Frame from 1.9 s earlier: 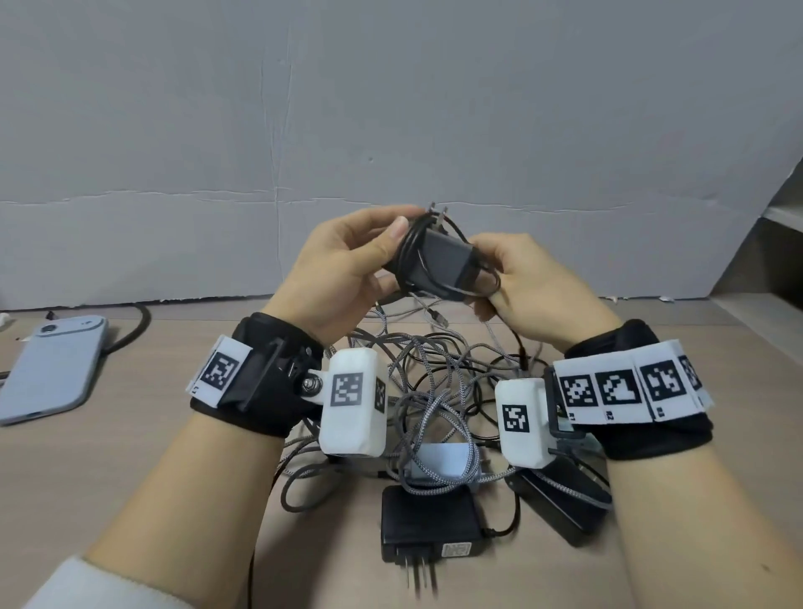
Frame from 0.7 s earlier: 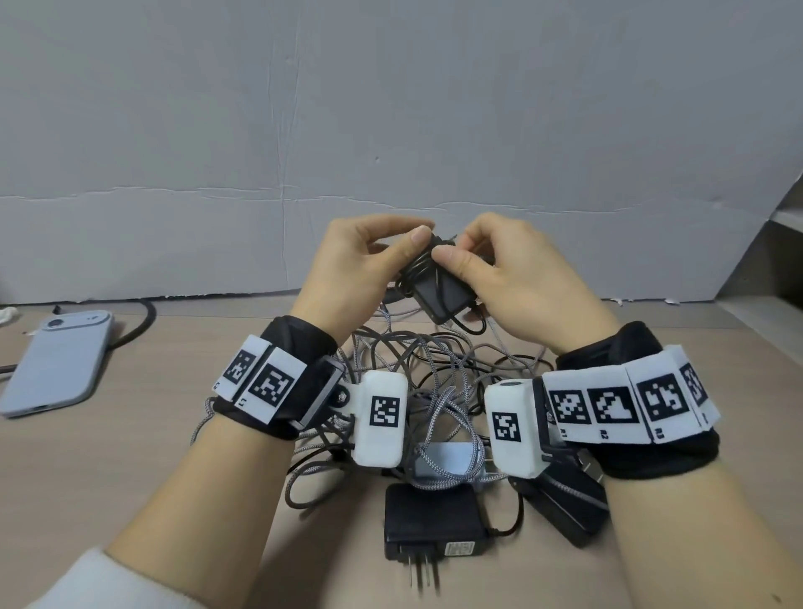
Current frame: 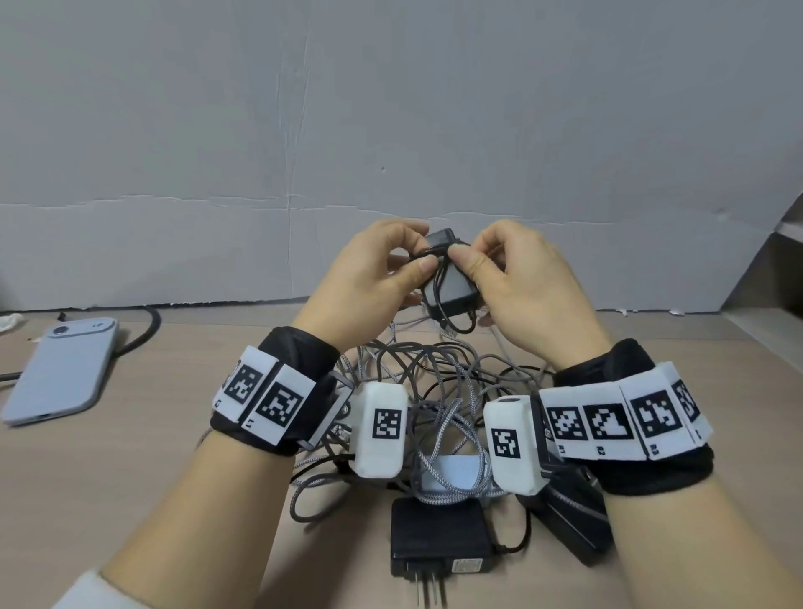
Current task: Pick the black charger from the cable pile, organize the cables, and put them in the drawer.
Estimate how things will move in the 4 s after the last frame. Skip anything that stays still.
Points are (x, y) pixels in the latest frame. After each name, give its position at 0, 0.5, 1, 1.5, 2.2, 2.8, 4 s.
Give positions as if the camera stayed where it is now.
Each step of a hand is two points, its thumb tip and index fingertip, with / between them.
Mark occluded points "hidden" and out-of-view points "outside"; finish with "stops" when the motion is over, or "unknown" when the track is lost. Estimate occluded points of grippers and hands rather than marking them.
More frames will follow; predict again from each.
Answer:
black charger with thin cord: (447, 276) (432, 294) (426, 301) (427, 308) (445, 303) (446, 305) (432, 278)
left hand: (431, 260)/(424, 266) (428, 274)/(417, 283) (415, 285)/(424, 288) (415, 293)/(417, 302) (433, 286)/(442, 286) (438, 276)/(453, 266) (432, 261)/(422, 258)
right hand: (452, 241)/(468, 261) (428, 252)/(435, 262) (438, 257)/(447, 268) (451, 270)/(460, 277) (452, 256)/(463, 264) (459, 257)/(466, 278) (457, 281)/(467, 307)

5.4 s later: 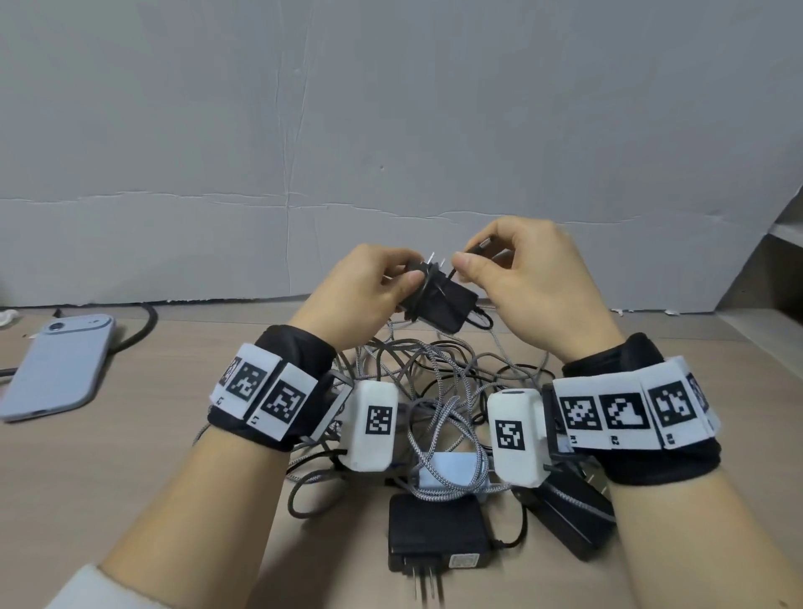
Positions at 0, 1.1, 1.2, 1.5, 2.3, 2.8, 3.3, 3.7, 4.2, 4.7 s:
black charger with thin cord: (440, 299) (541, 296) (568, 310) outside hidden hidden hidden hidden hidden hidden
left hand: (417, 273)/(429, 272) (529, 276)/(515, 308) (554, 293)/(532, 318) outside/(794, 403) unknown
right hand: (453, 253)/(463, 263) (501, 332)/(522, 253) (533, 354)/(550, 259) outside unknown

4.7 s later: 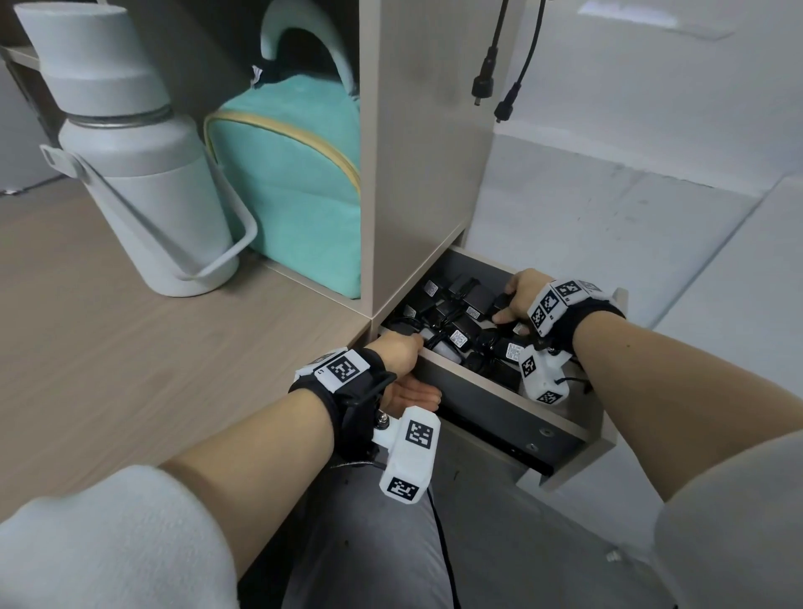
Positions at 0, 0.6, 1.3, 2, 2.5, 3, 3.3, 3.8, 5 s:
left hand: (427, 338)/(433, 387) (423, 339)/(417, 378) (419, 334)/(414, 372) (99, 175)/(130, 229) outside unknown
right hand: (490, 323)/(507, 302) (504, 333)/(533, 334) (494, 334)/(515, 333) (139, 206)/(177, 223) outside outside outside outside outside

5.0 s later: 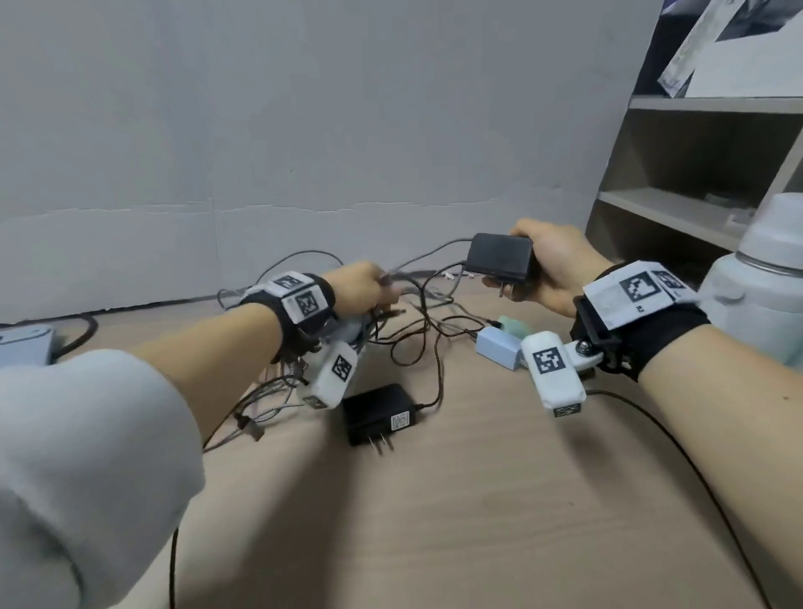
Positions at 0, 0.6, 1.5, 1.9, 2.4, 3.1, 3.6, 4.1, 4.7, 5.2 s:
black charger with thin cord: (501, 257) (519, 223) (494, 201) (430, 80) (314, 26) (137, 33) (275, 101) (304, 112) (321, 202) (331, 258)
tangle of gray cables: (333, 358) (341, 366) (308, 387) stops
left hand: (399, 295)/(384, 309) (341, 246)/(355, 250) (442, 202)/(428, 240) (388, 102)/(405, 134) (301, 59)/(342, 84) (169, 30)/(227, 53) (313, 82)/(348, 143) (344, 76)/(360, 132) (305, 87)/(306, 121) (328, 184)/(325, 188)
right hand: (510, 244)/(505, 248) (534, 213)/(526, 213) (510, 194)/(505, 194) (471, 180)/(470, 179) (347, 264)/(385, 168) (327, 225)/(345, 244) (370, 11)/(375, 67) (445, 72)/(438, 97) (346, 213)/(357, 197) (371, 220)/(370, 236)

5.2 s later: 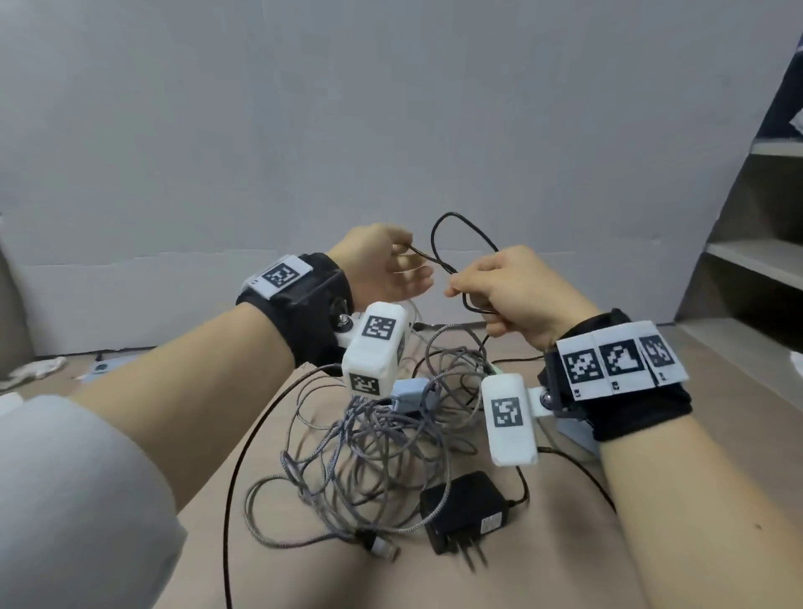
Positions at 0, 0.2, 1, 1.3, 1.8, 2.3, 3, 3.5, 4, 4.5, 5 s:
black charger with thin cord: (408, 321) (409, 340) (428, 358) (421, 361) (435, 347) (407, 336) (396, 343) (386, 353) (338, 302) (345, 293) (392, 338)
left hand: (408, 241)/(406, 248) (423, 269)/(416, 296) (452, 293)/(458, 298) (442, 290)/(456, 293) (438, 235)/(448, 251) (424, 205)/(435, 221) (491, 260)/(467, 236) (473, 270)/(446, 293) (387, 196)/(381, 232) (398, 181)/(391, 220) (471, 207)/(450, 257)
right hand: (453, 282)/(450, 298) (467, 309)/(464, 317) (500, 300)/(497, 288) (523, 276)/(506, 266) (508, 233)/(502, 290) (534, 266)/(521, 261) (487, 264)/(465, 263) (487, 299)/(463, 285) (521, 312)/(502, 311) (535, 309)/(539, 275) (466, 249)/(487, 224)

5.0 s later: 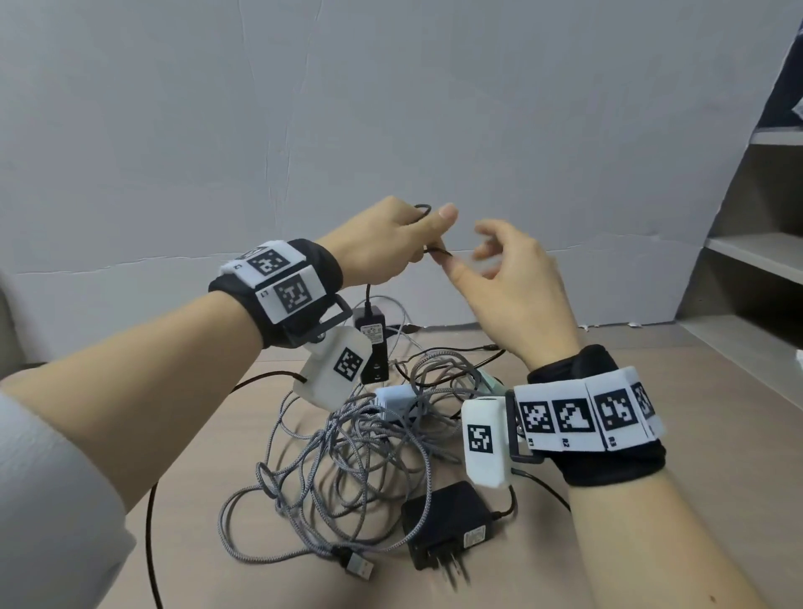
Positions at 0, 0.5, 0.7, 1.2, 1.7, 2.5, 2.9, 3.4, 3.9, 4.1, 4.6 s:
black charger with thin cord: (371, 344) (384, 355) (372, 330) (412, 350) (357, 314) (417, 292) (381, 259) (337, 279) (350, 293) (380, 309) (388, 322)
left hand: (449, 207)/(431, 259) (454, 252)/(441, 267) (440, 248)/(428, 253) (426, 304)/(420, 323) (392, 307)/(380, 278) (434, 290)/(426, 258) (389, 248)/(389, 255) (339, 265)/(348, 274) (359, 300)/(347, 278) (384, 318)/(384, 290) (398, 320)/(397, 306)
right hand: (445, 251)/(469, 224) (468, 254)/(459, 261) (462, 250)/(449, 258) (478, 227)/(465, 244) (516, 299)/(516, 308) (489, 284)/(489, 242) (475, 293)/(478, 298) (470, 296)/(461, 297) (419, 318)/(425, 335) (402, 293)/(401, 310) (413, 283)/(415, 291)

